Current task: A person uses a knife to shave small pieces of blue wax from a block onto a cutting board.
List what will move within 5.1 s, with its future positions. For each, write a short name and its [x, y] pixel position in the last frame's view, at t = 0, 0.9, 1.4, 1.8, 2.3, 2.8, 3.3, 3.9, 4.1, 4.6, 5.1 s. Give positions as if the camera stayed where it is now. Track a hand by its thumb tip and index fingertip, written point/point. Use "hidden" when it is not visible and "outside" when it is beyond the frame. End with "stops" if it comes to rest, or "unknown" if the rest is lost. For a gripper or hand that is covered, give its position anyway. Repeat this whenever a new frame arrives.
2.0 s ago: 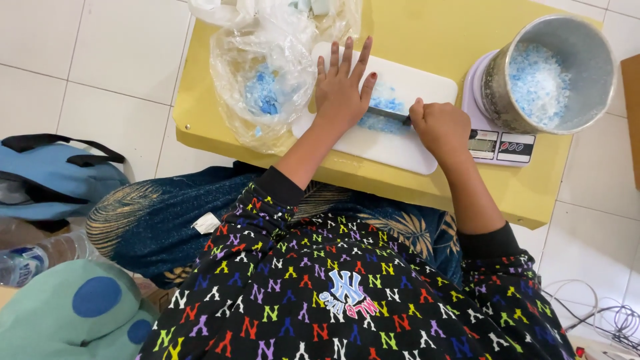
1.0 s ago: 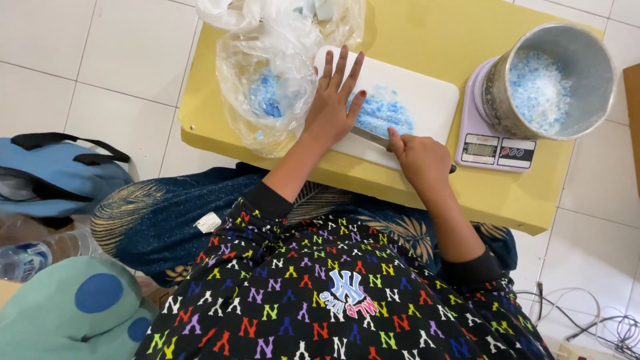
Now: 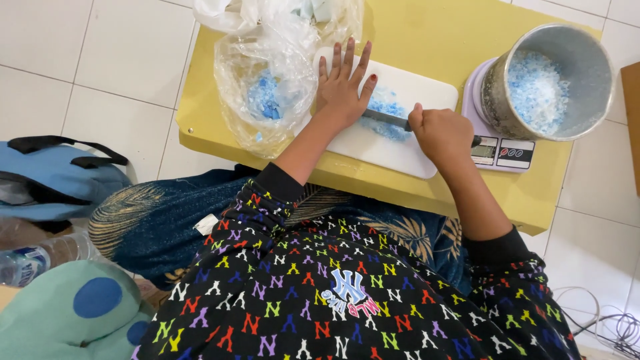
kitchen knife with red and black handle: [396, 121] [404, 105] [397, 107] [396, 106] [407, 94] [416, 107] [402, 128] [393, 135] [427, 120] [408, 112] [401, 146]
left hand: [375, 77]/[368, 44] [363, 45]/[353, 16] [370, 59]/[361, 27] [374, 58]/[361, 31] [376, 49]/[360, 31] [372, 47]/[360, 31] [363, 32]/[352, 19] [360, 53]/[356, 29] [352, 64]/[353, 40] [345, 71]/[345, 41] [331, 85]/[331, 37]
right hand: [418, 107]/[429, 141] [428, 90]/[441, 122] [420, 92]/[434, 120] [419, 91]/[428, 117] [432, 82]/[425, 102] [436, 106]/[444, 141] [416, 140]/[416, 165] [409, 150]/[410, 178] [438, 137]/[433, 153] [417, 123]/[425, 146] [417, 140]/[426, 164]

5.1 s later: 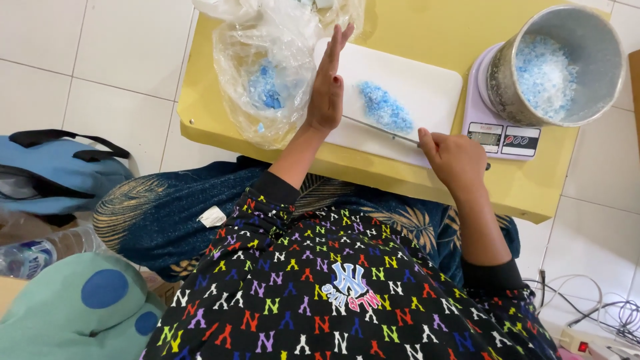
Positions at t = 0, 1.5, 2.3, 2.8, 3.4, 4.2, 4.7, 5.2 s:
kitchen knife with red and black handle: [406, 139] [406, 109] [407, 107] [407, 99] [407, 93] [402, 92] [408, 91] [406, 97]
left hand: [337, 78]/[337, 28] [385, 70]/[378, 34] [382, 61]/[375, 28] [375, 56]/[368, 25] [374, 56]/[367, 25] [373, 44]/[365, 11] [378, 41]/[369, 7] [377, 49]/[368, 17]
right hand: [423, 132]/[432, 157] [429, 95]/[438, 124] [430, 91]/[439, 121] [431, 81]/[445, 110] [431, 73]/[448, 104] [428, 76]/[438, 105] [436, 73]/[445, 107] [430, 84]/[436, 114]

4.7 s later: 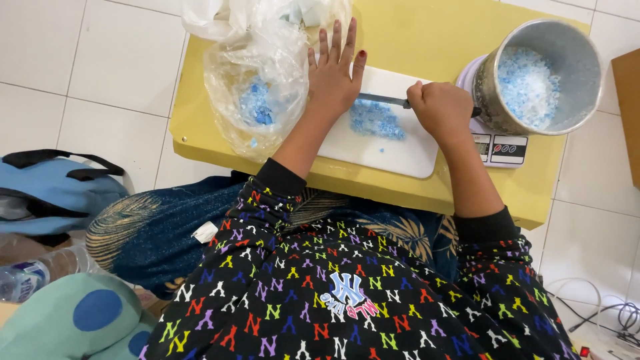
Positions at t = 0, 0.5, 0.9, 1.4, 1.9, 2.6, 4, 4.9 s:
kitchen knife with red and black handle: [394, 101] [393, 107] [391, 106] [389, 108] [388, 109] [386, 116] [394, 126] [392, 155]
left hand: [363, 54]/[353, 21] [362, 62]/[352, 31] [361, 61]/[351, 30] [360, 62]/[351, 31] [362, 63]/[353, 32] [362, 65]/[354, 33] [360, 78]/[349, 47] [366, 113]/[357, 78]
right hand: [421, 84]/[431, 115] [416, 93]/[424, 123] [415, 91]/[426, 122] [412, 92]/[424, 128] [411, 94]/[421, 128] [408, 103]/[416, 137] [416, 111]/[432, 143] [415, 142]/[426, 168]

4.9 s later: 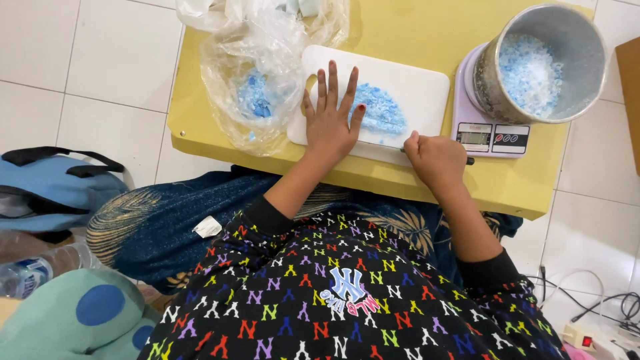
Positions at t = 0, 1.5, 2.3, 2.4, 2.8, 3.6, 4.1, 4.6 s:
kitchen knife with red and black handle: [391, 148] [395, 116] [392, 109] [395, 108] [392, 117] [393, 98] [392, 110] [394, 110]
left hand: [364, 105]/[354, 71] [361, 75]/[348, 41] [359, 70]/[345, 38] [357, 65]/[343, 34] [355, 71]/[346, 40] [363, 57]/[351, 25] [368, 65]/[359, 33] [366, 66]/[356, 34]
right hand: [415, 134]/[426, 161] [419, 100]/[432, 131] [414, 92]/[428, 123] [418, 92]/[433, 123] [417, 102]/[426, 131] [417, 82]/[430, 110] [403, 101]/[420, 126] [410, 97]/[427, 128]

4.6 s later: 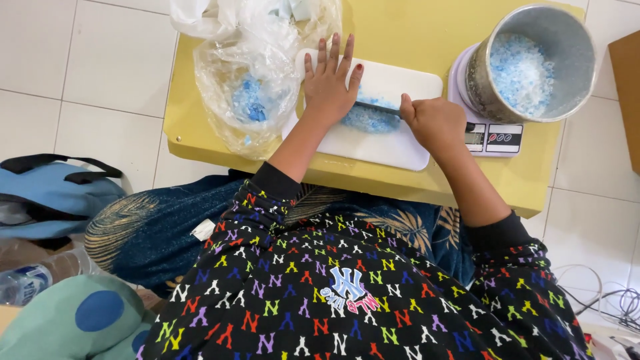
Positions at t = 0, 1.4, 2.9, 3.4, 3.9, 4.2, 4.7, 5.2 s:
kitchen knife with red and black handle: [389, 111] [385, 111] [401, 98] [391, 112] [390, 116] [382, 117] [379, 122] [384, 113]
left hand: [360, 67]/[350, 36] [355, 66]/[345, 36] [375, 50]/[367, 12] [369, 70]/[363, 43] [365, 77]/[357, 48] [359, 82]/[351, 52] [300, 84]/[294, 53] [288, 95]/[287, 64]
right hand: [405, 98]/[422, 128] [405, 98]/[417, 127] [424, 89]/[425, 116] [411, 102]/[419, 131] [409, 102]/[422, 132] [404, 104]/[414, 130] [402, 111]/[415, 140] [407, 103]/[421, 131]

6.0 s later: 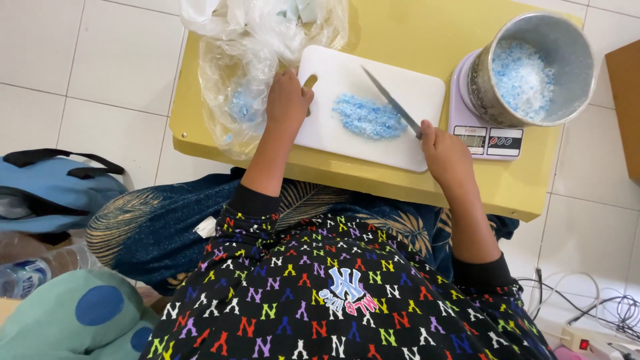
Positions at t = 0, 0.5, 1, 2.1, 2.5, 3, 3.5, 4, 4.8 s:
kitchen knife with red and black handle: [408, 119] [413, 116] [441, 102] [510, 140] [535, 133] [528, 125] [516, 129] [549, 130] [493, 106]
white plastic cutting board: [367, 108] [360, 100] [367, 80] [443, 42] [453, 37] [457, 39] [457, 37] [457, 37] [460, 41]
pile of chopped blue wax: [368, 117] [366, 112] [374, 89] [469, 52] [450, 54] [461, 54] [467, 47] [460, 46] [484, 46]
left hand: [305, 89]/[294, 75] [294, 80]/[291, 69] [284, 67]/[280, 55] [368, 16]/outside [379, 11]/outside [387, 10]/outside [386, 7]/outside [388, 6]/outside [391, 11]/outside
right hand: [425, 123]/[424, 154] [433, 124]/[425, 155] [458, 126]/[470, 140] [541, 162]/[543, 176] [563, 157]/[561, 174] [556, 150]/[546, 164] [543, 150]/[541, 176] [575, 155]/[565, 177] [523, 129]/[516, 147]

